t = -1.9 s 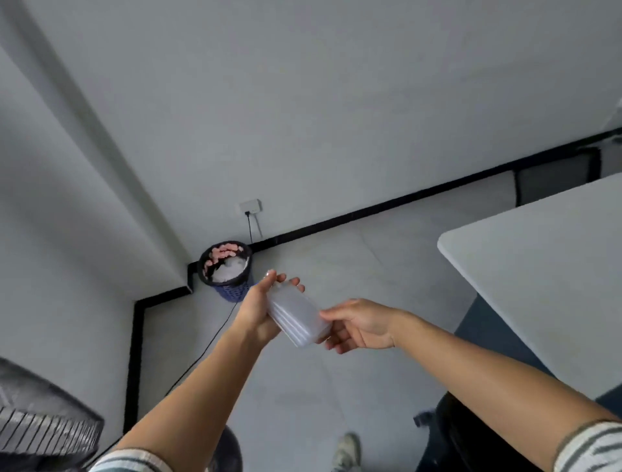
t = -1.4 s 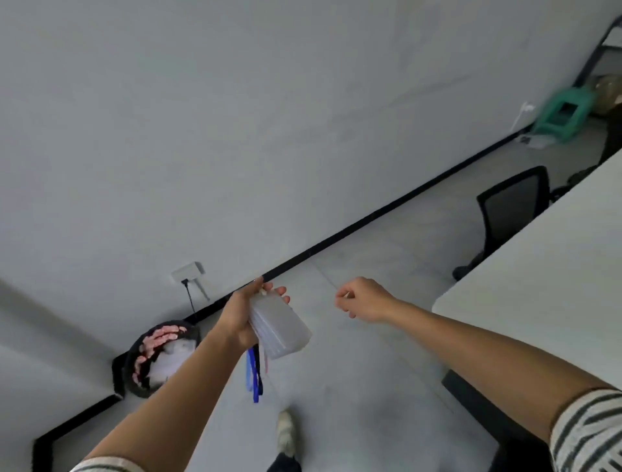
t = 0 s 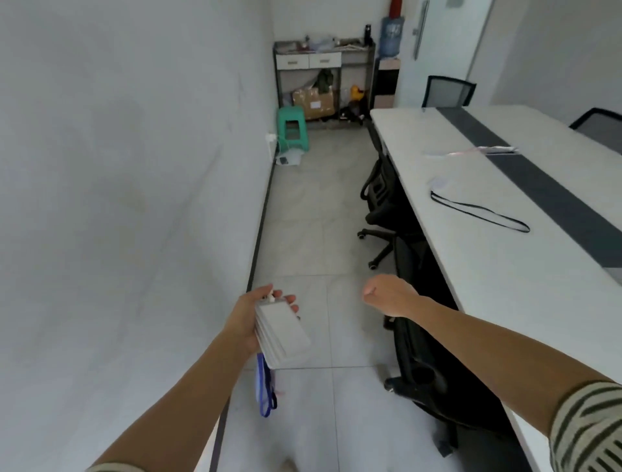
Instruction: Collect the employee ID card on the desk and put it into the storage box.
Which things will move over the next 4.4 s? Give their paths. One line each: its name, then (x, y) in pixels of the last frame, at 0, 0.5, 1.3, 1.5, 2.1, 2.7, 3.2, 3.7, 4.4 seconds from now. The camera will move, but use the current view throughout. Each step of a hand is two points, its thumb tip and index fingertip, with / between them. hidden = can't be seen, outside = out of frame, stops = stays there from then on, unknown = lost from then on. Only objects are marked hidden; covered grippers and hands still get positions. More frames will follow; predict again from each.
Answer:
stack of ID card holders with lanyards: (282, 333) (309, 219) (357, 148) (369, 140) (392, 140) (381, 124) (361, 112) (362, 98) (387, 109)
ID card with black lanyard: (438, 183) (438, 183) (438, 183) (438, 183) (436, 182) (421, 142) (380, 98) (367, 100) (388, 112)
left hand: (277, 289)/(282, 298) (311, 194)/(312, 199) (364, 134)/(364, 136) (377, 127)/(377, 129) (399, 130)/(398, 132) (386, 114)/(386, 115) (365, 99)/(369, 101) (364, 86)/(365, 86) (391, 100)/(392, 99)
right hand: (366, 294)/(366, 297) (367, 222)/(368, 225) (408, 171)/(411, 177) (413, 169)/(417, 173) (431, 180)/(442, 171) (427, 133)/(429, 133) (386, 90)/(388, 92) (372, 99)/(375, 102) (430, 142)/(437, 150)

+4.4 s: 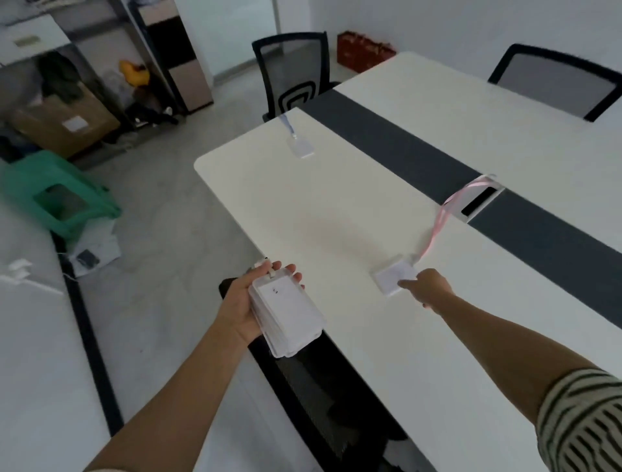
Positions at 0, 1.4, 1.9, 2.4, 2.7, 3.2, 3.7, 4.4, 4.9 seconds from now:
stack of ID card holders with lanyards: (286, 315) (94, 299) (108, 214) (118, 164) (114, 132) (151, 117) (200, 108) (182, 101) (99, 86)
ID card with black lanyard: (289, 306) (105, 291) (117, 210) hidden hidden hidden hidden hidden hidden
ID card with pink lanyard: (395, 275) (196, 199) (162, 191) (145, 165) (139, 138) (172, 125) (209, 119) (195, 114) (119, 98)
ID card with light blue lanyard: (301, 147) (301, 147) (301, 147) (301, 147) (301, 147) (301, 147) (296, 144) (237, 91) (104, 51)
left hand: (275, 265)/(281, 271) (88, 253)/(94, 258) (86, 177)/(102, 177) (106, 133)/(107, 135) (106, 106)/(114, 107) (149, 94)/(145, 98) (200, 92)/(196, 91) (181, 82)/(183, 87) (87, 62)/(96, 67)
right hand: (398, 282)/(417, 289) (179, 186)/(176, 195) (140, 172)/(147, 175) (144, 159)/(148, 155) (128, 127)/(139, 139) (166, 116)/(170, 128) (285, 143)/(302, 137) (239, 80)/(241, 82) (104, 34)/(106, 36)

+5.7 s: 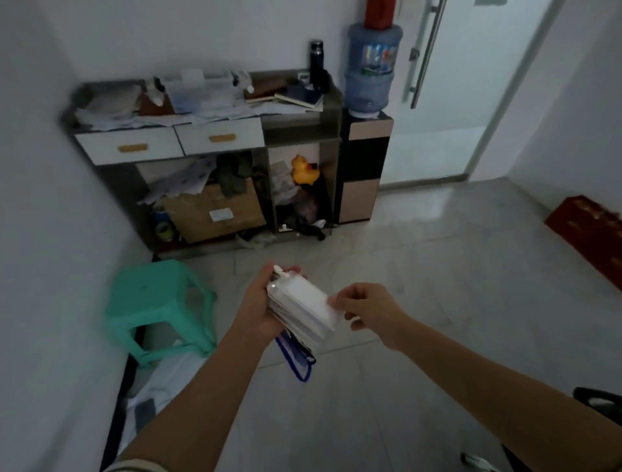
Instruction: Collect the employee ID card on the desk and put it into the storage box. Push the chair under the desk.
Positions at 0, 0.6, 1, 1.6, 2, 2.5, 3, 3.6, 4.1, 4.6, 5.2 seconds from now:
stack of ID card holders with lanyards: (300, 311) (239, 184) (235, 136) (217, 58) (205, 29) (214, 50) (211, 85) (218, 94) (220, 93) (216, 87) hidden
ID card with light blue lanyard: (307, 299) (244, 182) (239, 136) hidden hidden hidden hidden hidden hidden hidden hidden
left hand: (276, 263)/(298, 273) (221, 160)/(228, 165) (218, 125)/(222, 127) (176, 36)/(179, 37) outside (176, 58)/(171, 53) (180, 89)/(181, 88) (188, 87)/(187, 87) (206, 92)/(205, 99) (211, 66)/(209, 70) (325, 56)/(324, 58)
right hand: (329, 301)/(334, 304) (252, 177)/(252, 189) (244, 124)/(244, 134) (222, 58)/(220, 63) (208, 25)/(212, 40) (214, 45)/(216, 46) (207, 79)/(207, 79) (219, 92)/(215, 95) (222, 62)/(220, 58) (239, 58)/(242, 61) (343, 67)/(346, 66)

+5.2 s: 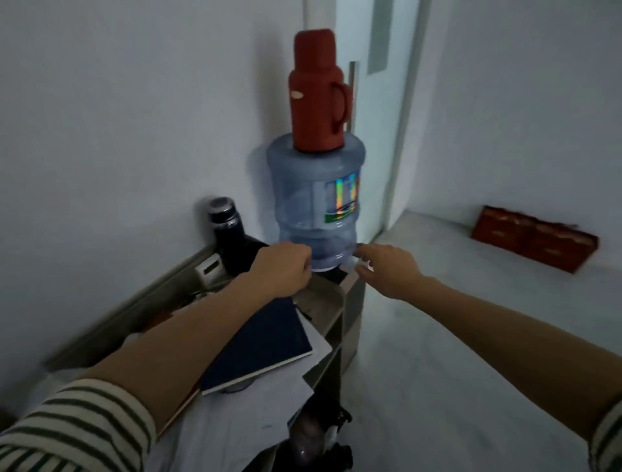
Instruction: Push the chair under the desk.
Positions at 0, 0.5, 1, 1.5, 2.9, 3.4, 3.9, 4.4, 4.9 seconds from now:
left hand: (311, 262)/(303, 262) (516, 284)/(510, 282) outside outside outside outside outside outside outside
right hand: (357, 263)/(353, 252) (617, 333)/(618, 322) outside outside outside outside outside outside outside

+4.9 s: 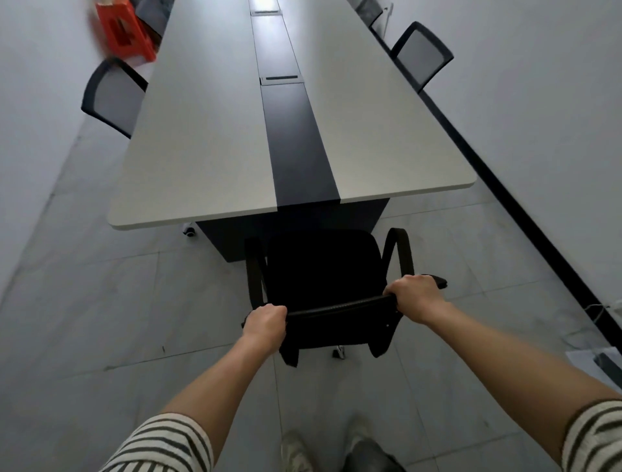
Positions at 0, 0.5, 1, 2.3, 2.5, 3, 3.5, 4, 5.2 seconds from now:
black mesh office chair: (328, 292) (334, 264) (326, 262) hidden hidden hidden hidden (284, 216) (284, 216)
black mesh office chair: (115, 94) (115, 94) (115, 94) (115, 94) (115, 94) (115, 94) (111, 101) (109, 110) (54, 147)
left hand: (276, 319)/(278, 325) (292, 268)/(295, 271) (234, 279)/(233, 272) outside outside outside (41, 66)/(52, 67) (76, 80)/(93, 79) outside
right hand: (395, 289)/(383, 293) (400, 235)/(387, 242) (315, 263)/(311, 247) outside/(4, 151) outside/(6, 132) (28, 81)/(40, 77) (93, 100)/(108, 99) (73, 110)/(88, 104) outside

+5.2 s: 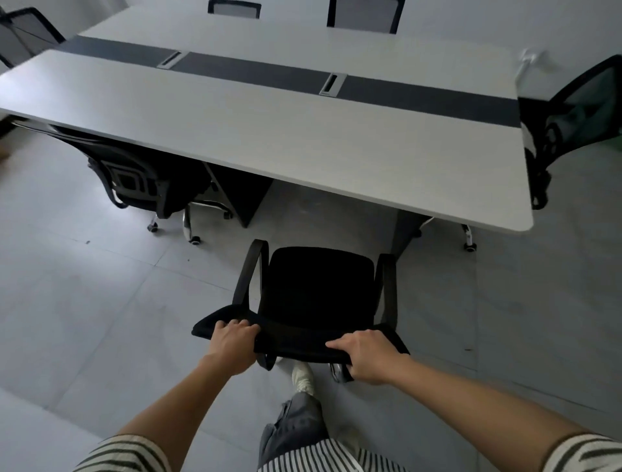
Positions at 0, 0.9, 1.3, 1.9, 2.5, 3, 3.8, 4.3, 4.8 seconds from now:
black mesh office chair: (313, 307) (303, 237) (296, 225) (292, 219) (266, 214) stops
black mesh office chair: (131, 173) (131, 173) (131, 173) (131, 173) (131, 173) (110, 169) (121, 189) (94, 210) (56, 233)
left hand: (249, 344)/(258, 330) (255, 202)/(265, 202) (251, 177)/(261, 178) (187, 159)/(189, 156) (1, 165)/(6, 165) outside (0, 150)/(17, 140) outside outside
right hand: (351, 359)/(324, 337) (332, 215)/(319, 207) (315, 198)/(312, 189) (250, 166)/(252, 156) (83, 140)/(87, 133) (55, 136)/(65, 125) (57, 158)/(60, 154) (2, 200)/(6, 196) outside

